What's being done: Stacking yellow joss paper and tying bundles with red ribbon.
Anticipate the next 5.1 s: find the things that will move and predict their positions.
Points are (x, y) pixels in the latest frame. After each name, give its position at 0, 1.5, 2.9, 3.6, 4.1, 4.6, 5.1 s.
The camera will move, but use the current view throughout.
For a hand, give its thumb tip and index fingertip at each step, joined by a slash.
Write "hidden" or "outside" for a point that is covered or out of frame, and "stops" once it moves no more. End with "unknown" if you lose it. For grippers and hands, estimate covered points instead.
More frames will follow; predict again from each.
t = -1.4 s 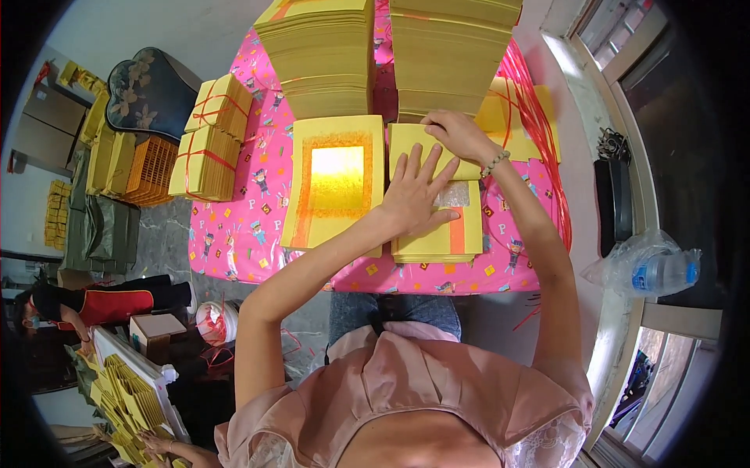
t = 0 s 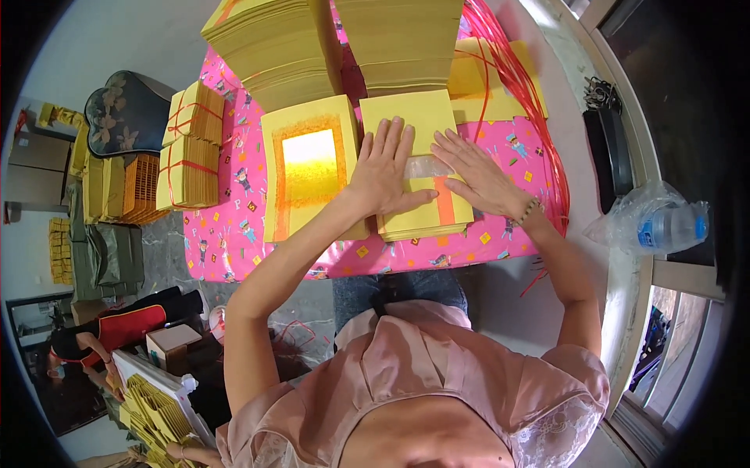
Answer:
yellow joss paper with silver foil: (412, 122) (492, 141) (504, 166) (495, 176) (501, 179) stops
yellow joss paper with silver foil: (424, 208) (424, 208) (424, 208) (424, 208) (424, 208) (428, 187) (427, 189)
left hand: (433, 196)/(406, 127) (449, 181)/(460, 149) (490, 283)/(506, 251) (406, 230)/(412, 202) (418, 229)/(418, 205) (418, 226)/(411, 210) (422, 227)/(409, 206)
right hand: (447, 182)/(437, 147) (520, 160)/(516, 145) (524, 179)/(521, 170) (522, 176)/(531, 162) (464, 221)/(462, 203) (466, 210)/(466, 203) (465, 209)/(465, 204)

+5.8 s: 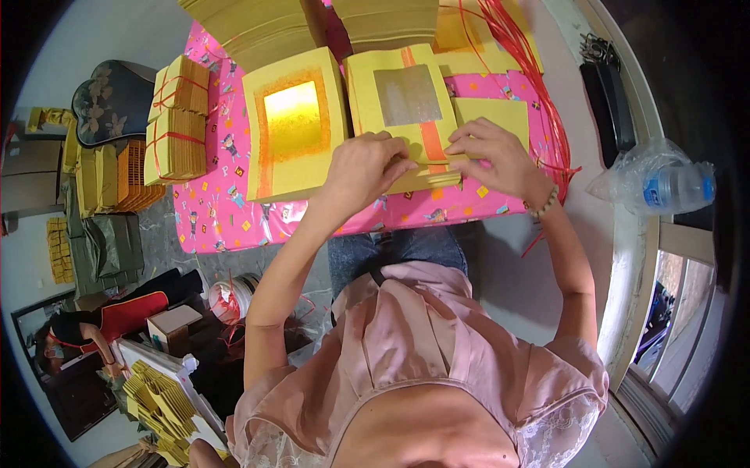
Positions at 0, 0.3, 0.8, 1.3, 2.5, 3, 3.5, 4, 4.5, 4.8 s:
yellow joss paper with silver foil: (402, 108) (399, 99) (398, 74) (400, 73) (396, 72) (395, 71) (395, 68) (393, 71) (390, 70) (396, 61)
left hand: (411, 168)/(396, 158) (409, 157)/(404, 143) (429, 144)/(428, 86) (427, 131)/(415, 73) (427, 135)/(410, 80) unknown
right hand: (458, 163)/(459, 152) (451, 147)/(454, 133) (424, 52)/(430, 50) (395, 49)/(395, 43) (430, 59)/(430, 48) (431, 94)/(451, 93) (424, 137)/(418, 93) (427, 134)/(421, 96) (420, 98)/(421, 89) (431, 74)/(437, 50)

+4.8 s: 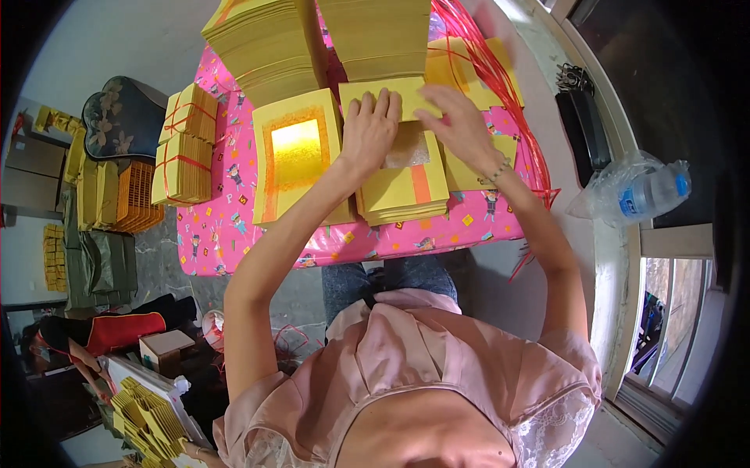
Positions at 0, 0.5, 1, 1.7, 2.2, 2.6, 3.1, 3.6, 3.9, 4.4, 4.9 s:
yellow joss paper with silver foil: (389, 102) (505, 136) (481, 163) (480, 162) (479, 161) (471, 155) stops
yellow joss paper with silver foil: (401, 173) (401, 173) (401, 173) (401, 173) (401, 173) (401, 173) (401, 173) (401, 173) (394, 153) stops
left hand: (384, 122)/(390, 95) (493, 229)/(521, 205) (487, 228)/(476, 187) (491, 226)/(485, 185) (488, 225)/(475, 183) (488, 225)/(476, 182) (489, 224)/(476, 182) (420, 215)/(422, 188) (409, 209)/(407, 189) (410, 205)/(404, 194) (409, 200)/(404, 193)
right hand: (420, 113)/(425, 91) (528, 146)/(518, 133) (504, 167)/(502, 156) (499, 166)/(504, 155) (500, 166)/(509, 148) (481, 180)/(483, 154) (484, 175)/(484, 152) (450, 202)/(445, 177) (442, 201)/(439, 187) (442, 194)/(442, 186) (443, 191)/(443, 185)

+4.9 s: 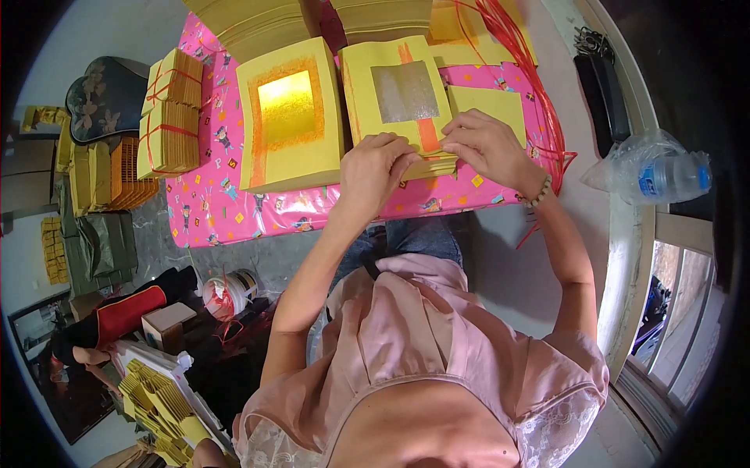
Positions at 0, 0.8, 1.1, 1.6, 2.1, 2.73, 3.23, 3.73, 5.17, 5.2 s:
yellow joss paper with silver foil: (397, 99) (395, 93) (390, 80) (394, 64) (395, 67) (396, 68) (391, 68) (390, 66) (392, 42) (397, 40)
left hand: (414, 158)/(408, 150) (409, 150)/(410, 134) (407, 133)/(409, 106) (418, 119)/(414, 67) (424, 119)/(408, 65) (427, 127)/(408, 70) (431, 135)/(408, 73) (431, 141)/(407, 74) (384, 68)/(393, 36) (390, 66)/(401, 33)
right hand: (452, 149)/(452, 143) (446, 143)/(446, 133) (443, 108)/(440, 98) (415, 38)/(415, 38) (389, 41)/(388, 41) (388, 46)/(386, 45) (407, 56)/(396, 39) (430, 126)/(417, 89) (436, 54)/(445, 31) (444, 51)/(456, 30)

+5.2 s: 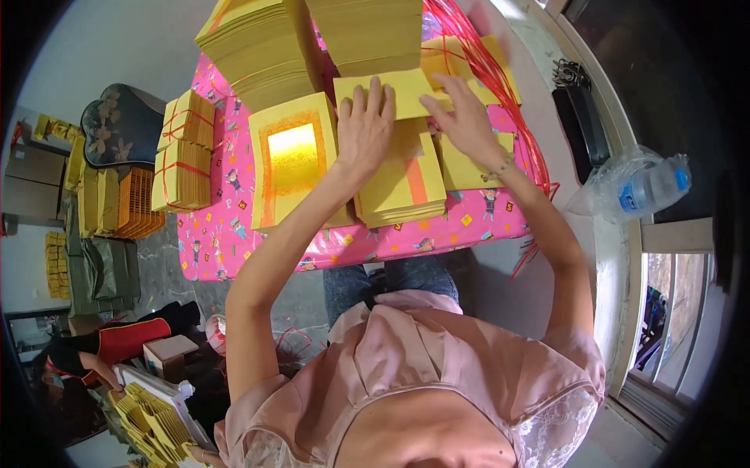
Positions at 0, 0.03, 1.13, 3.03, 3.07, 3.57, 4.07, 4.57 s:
yellow joss paper with silver foil: (384, 96) (389, 94) (473, 162) (469, 153) stops
yellow joss paper with silver foil: (401, 171) (401, 171) (401, 171) (401, 171) (401, 171) (401, 171) (388, 152) (388, 151)
left hand: (378, 119)/(386, 89) (384, 117)/(393, 86) (484, 232)/(477, 188) (460, 232)/(465, 198) (453, 230)/(458, 199) (403, 214)/(408, 186) (406, 209)/(401, 191) (405, 202)/(400, 193)
right hand: (423, 105)/(431, 82) (430, 102)/(440, 80) (494, 167)/(503, 148) (486, 174)/(484, 154) (483, 175)/(480, 154) (440, 203)/(434, 181) (440, 192)/(440, 186) (438, 186)/(440, 183)

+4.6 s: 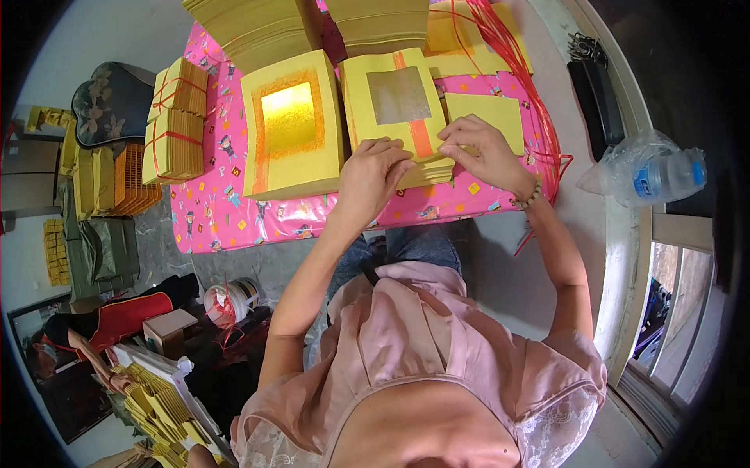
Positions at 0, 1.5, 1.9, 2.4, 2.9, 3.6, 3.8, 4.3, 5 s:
yellow joss paper with silver foil: (394, 108) (394, 77) (398, 82) (397, 83) (397, 84) (391, 80) (390, 79) (392, 81) (385, 70)
left hand: (410, 166)/(404, 157) (408, 125)/(406, 78) (417, 128)/(400, 73) (418, 130)/(398, 76) (420, 136)/(398, 77) (424, 147)/(398, 83) (423, 148)/(398, 81) (418, 156)/(391, 79) (387, 98)/(386, 67)
right hand: (446, 151)/(447, 148) (415, 52)/(417, 48) (398, 49)/(400, 43) (384, 58)/(381, 55) (384, 60)/(382, 56) (422, 134)/(410, 101) (421, 134)/(409, 101) (421, 132)/(410, 103) (410, 94)/(411, 85)

